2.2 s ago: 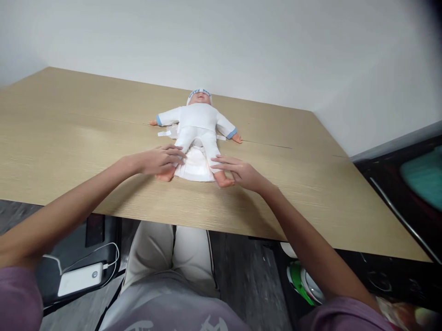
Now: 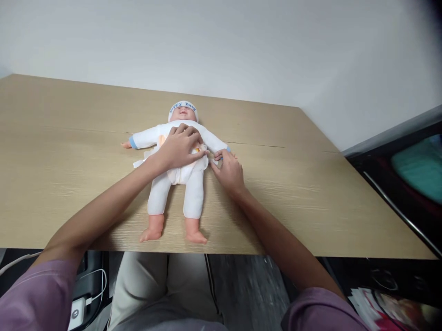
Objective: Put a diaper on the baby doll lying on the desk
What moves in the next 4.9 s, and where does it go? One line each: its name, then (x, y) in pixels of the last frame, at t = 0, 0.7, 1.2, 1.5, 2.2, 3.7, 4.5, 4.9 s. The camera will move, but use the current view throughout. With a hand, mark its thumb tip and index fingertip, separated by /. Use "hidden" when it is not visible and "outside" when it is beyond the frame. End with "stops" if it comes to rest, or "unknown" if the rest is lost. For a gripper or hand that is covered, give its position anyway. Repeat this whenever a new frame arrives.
left hand: (208, 153)/(202, 146) (204, 162)/(202, 144) (204, 162)/(202, 144) (200, 160)/(201, 144) (200, 153)/(200, 130) (165, 131)/(163, 143) (158, 134)/(158, 133) (175, 186)/(167, 187)
right hand: (211, 160)/(214, 158) (209, 162)/(217, 162) (210, 156)/(217, 162) (194, 144)/(201, 151) (198, 163)/(192, 146) (163, 144)/(159, 126) (182, 137)/(180, 133) (186, 193)/(186, 196)

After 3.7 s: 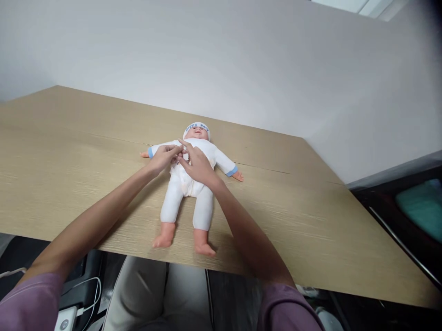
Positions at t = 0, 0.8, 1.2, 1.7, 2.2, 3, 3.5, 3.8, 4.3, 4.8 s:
left hand: (185, 146)/(180, 157) (181, 149)/(180, 148) (189, 197)/(181, 197) (189, 191)/(177, 187) (188, 190)/(178, 192) (186, 190)/(177, 189) (188, 191)/(181, 192) (187, 190)/(180, 192) (186, 190)/(177, 184) (187, 192)/(178, 180)
right hand: (181, 157)/(179, 141) (201, 154)/(200, 150) (198, 205)/(198, 207) (194, 193)/(198, 194) (195, 195)/(195, 195) (197, 197)/(194, 191) (195, 196)/(193, 190) (194, 200)/(194, 190) (196, 195)/(202, 188) (198, 193)/(205, 190)

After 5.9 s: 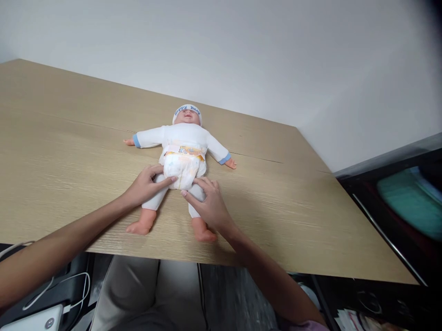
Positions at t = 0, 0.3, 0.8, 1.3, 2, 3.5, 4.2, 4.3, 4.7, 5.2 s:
left hand: (179, 178)/(177, 179) (177, 174)/(175, 180) (178, 175)/(178, 174) (179, 176)/(178, 174) (178, 176)/(178, 175) (174, 166)/(174, 170) (167, 177)/(163, 168) (161, 173)/(158, 166) (160, 145)/(152, 131) (163, 141)/(157, 131)
right hand: (184, 192)/(184, 185) (185, 191)/(189, 185) (187, 184)/(192, 184) (189, 183)/(193, 184) (192, 182)/(197, 181) (191, 176)/(192, 179) (197, 188)/(198, 180) (205, 186)/(204, 179) (210, 154)/(218, 142) (211, 149)/(216, 144)

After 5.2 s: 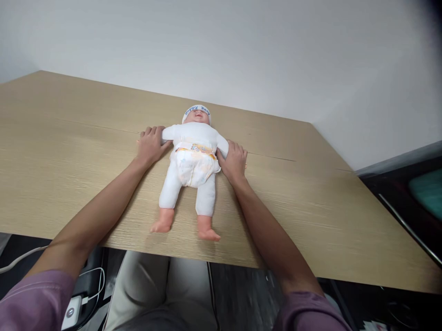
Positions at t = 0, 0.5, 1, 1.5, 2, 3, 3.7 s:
baby doll in white outfit: (194, 153) (193, 152) (193, 151) (193, 150) (232, 256) outside outside
white diaper with orange band: (193, 165) (193, 165) (193, 165) (193, 165) (247, 278) outside outside
left hand: (171, 141)/(165, 131) (171, 139)/(165, 130) (171, 138)/(165, 131) (173, 139)/(164, 134) (162, 257)/(147, 235) outside/(132, 330) outside
right hand: (219, 148)/(224, 143) (219, 148)/(224, 143) (219, 147)/(224, 143) (219, 146)/(222, 144) (239, 194)/(234, 179) (206, 300)/(199, 294) (205, 290)/(202, 283)

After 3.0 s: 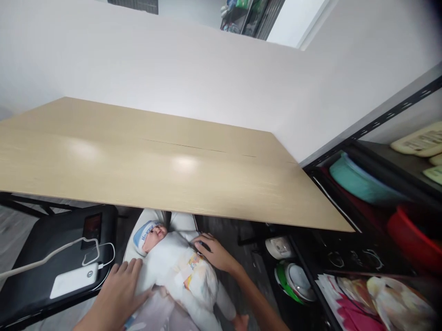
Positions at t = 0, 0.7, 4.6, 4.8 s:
baby doll in white outfit: (185, 270) (184, 269) (172, 274) (169, 273)
white diaper with orange band: (198, 280) (199, 278) (184, 218) (184, 218)
left hand: (149, 283)/(145, 266) (190, 266)/(190, 268) (205, 297)/(211, 276) (209, 301)/(212, 277)

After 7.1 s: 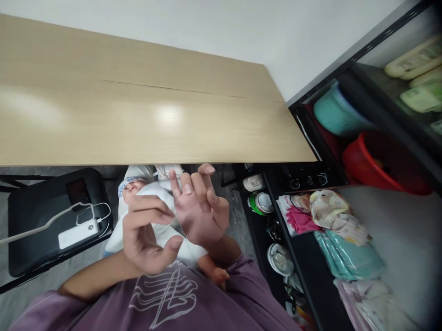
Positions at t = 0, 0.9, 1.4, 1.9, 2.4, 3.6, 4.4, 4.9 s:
left hand: (179, 233)/(167, 220) (178, 205)/(174, 204) (180, 208)/(180, 206) (176, 210)/(178, 206) (177, 208)/(178, 206) (172, 200)/(176, 200) (137, 214)/(138, 219) (137, 229)/(131, 221)
right hand: (206, 192)/(205, 176) (192, 200)/(188, 180) (195, 200)/(192, 177) (187, 198)/(190, 180) (184, 196)/(188, 178) (187, 188)/(188, 172) (188, 176)/(187, 172) (173, 192)/(169, 183)

